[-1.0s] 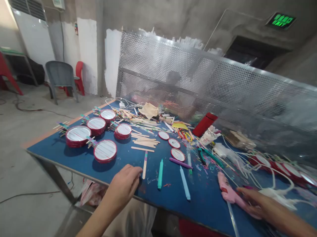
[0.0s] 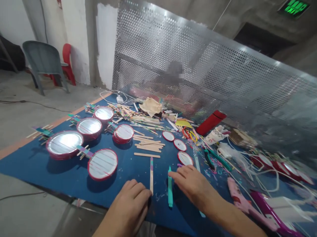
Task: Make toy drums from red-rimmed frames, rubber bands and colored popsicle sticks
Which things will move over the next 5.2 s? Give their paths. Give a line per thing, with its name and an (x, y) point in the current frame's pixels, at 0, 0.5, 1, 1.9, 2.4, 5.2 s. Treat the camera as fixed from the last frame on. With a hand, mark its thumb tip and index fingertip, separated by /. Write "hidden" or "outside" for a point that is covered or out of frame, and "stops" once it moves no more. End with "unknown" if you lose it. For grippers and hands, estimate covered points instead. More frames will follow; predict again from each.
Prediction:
plain wooden popsicle stick: (147, 155) (147, 155) (147, 155) (147, 152) (154, 153) (157, 153)
left hand: (143, 196)/(152, 201) (142, 192)/(150, 199) (142, 186)/(146, 195) (141, 189)/(145, 199) (142, 189)/(145, 200) unknown
right hand: (177, 177)/(170, 177) (178, 179)/(171, 181) (197, 176)/(194, 179) (154, 155)/(155, 154) (160, 157)/(162, 157) (174, 159)/(173, 158)

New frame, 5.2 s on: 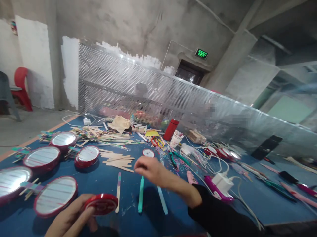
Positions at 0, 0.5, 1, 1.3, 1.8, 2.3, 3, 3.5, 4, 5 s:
red-rimmed round frame: hidden hidden (109, 203) (103, 214) (107, 226) outside outside outside outside outside
yellow rubber band: hidden hidden (165, 151) (162, 151) (105, 189) (100, 218) (103, 218) (104, 221) (104, 221) (101, 214)
right hand: (137, 170)/(136, 170) (164, 153)/(165, 150) (164, 152)/(165, 149) (159, 150)/(160, 148) (107, 186)/(104, 190) (101, 219)/(99, 228) (104, 220)/(103, 231) (107, 222)/(105, 234) (107, 215)/(109, 224) (107, 216)/(101, 229)

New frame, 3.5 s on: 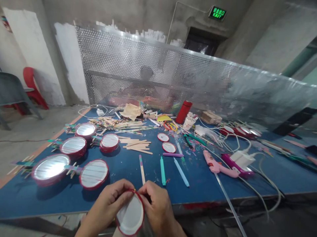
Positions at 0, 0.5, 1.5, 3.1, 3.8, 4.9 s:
red-rimmed round frame: (130, 213) (130, 213) (131, 216) (134, 191) (137, 205) (148, 230)
yellow rubber band: (135, 192) (136, 192) (133, 187) (132, 200) (132, 208) outside
left hand: (134, 191)/(134, 197) (137, 192)/(131, 198) (135, 193)/(137, 187) (125, 181)/(121, 187) (132, 192)/(126, 195) (136, 235)/(130, 226)
right hand: (138, 193)/(138, 201) (138, 188)/(141, 194) (138, 188)/(135, 197) (139, 206)/(138, 214) (141, 199)/(140, 187) (151, 212)/(145, 203)

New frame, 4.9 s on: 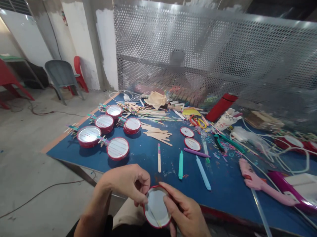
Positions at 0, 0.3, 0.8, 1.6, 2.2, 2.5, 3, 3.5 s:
red-rimmed round frame: (158, 207) (161, 187) (150, 168) (149, 176) (145, 187) (142, 190) (141, 186) (139, 190)
yellow rubber band: (153, 214) (155, 189) (144, 173) (141, 178) (136, 186) (132, 187) (130, 185) (129, 189)
pink rubber band: hidden hidden hidden hidden (152, 163) (147, 166) (145, 167) (148, 171)
left hand: (146, 206)/(142, 197) (148, 160)/(145, 164) (152, 162)/(149, 165) (150, 162)/(150, 166) (147, 170)/(150, 167) (148, 170)/(147, 165) (146, 169)/(144, 169) (147, 174)/(144, 176)
right hand: (163, 194)/(158, 185) (167, 178)/(164, 172) (196, 154)/(192, 156) (213, 143)/(215, 144) (154, 159)/(154, 158) (149, 165)/(148, 158) (148, 166)/(145, 161) (153, 165)/(147, 167)

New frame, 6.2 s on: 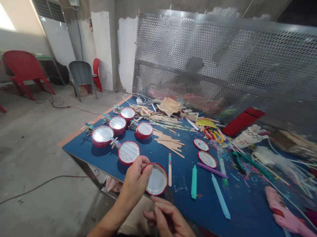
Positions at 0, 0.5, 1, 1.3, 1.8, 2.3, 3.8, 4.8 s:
red-rimmed round frame: (156, 180) (154, 179) (160, 182) (156, 184) (158, 186) (158, 188) (152, 195) (151, 200)
yellow rubber band: hidden hidden hidden (150, 189) (150, 192) hidden (142, 198) (140, 200)
pink rubber band: (153, 184) (151, 181) (153, 183) (155, 184) (156, 187) (156, 190) (147, 197) (146, 201)
light blue rubber band: hidden hidden hidden hidden hidden (223, 167) (160, 173) (159, 180)
left hand: (152, 165)/(150, 167) (152, 164)/(149, 165) (163, 173)/(157, 165) (162, 170)/(158, 172) (163, 172)/(159, 173) (164, 173)/(161, 177) (160, 175)/(161, 185) (158, 177)/(154, 181)

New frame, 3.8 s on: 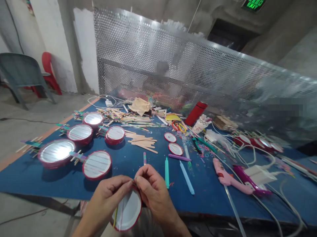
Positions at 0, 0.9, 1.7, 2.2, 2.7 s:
red-rimmed round frame: (126, 209) (126, 214) (132, 201) stops
yellow rubber band: (115, 216) (113, 219) (122, 211) (121, 211) hidden
pink rubber band: (122, 212) (120, 217) (127, 207) stops
light blue rubber band: (134, 180) (133, 188) (134, 200) stops
left hand: (134, 182)/(136, 192) (132, 185)/(129, 190) (130, 178)/(131, 182) (130, 178)/(131, 186) (129, 179)/(129, 186)
right hand: (136, 175)/(138, 180) (139, 184)/(135, 192) unknown

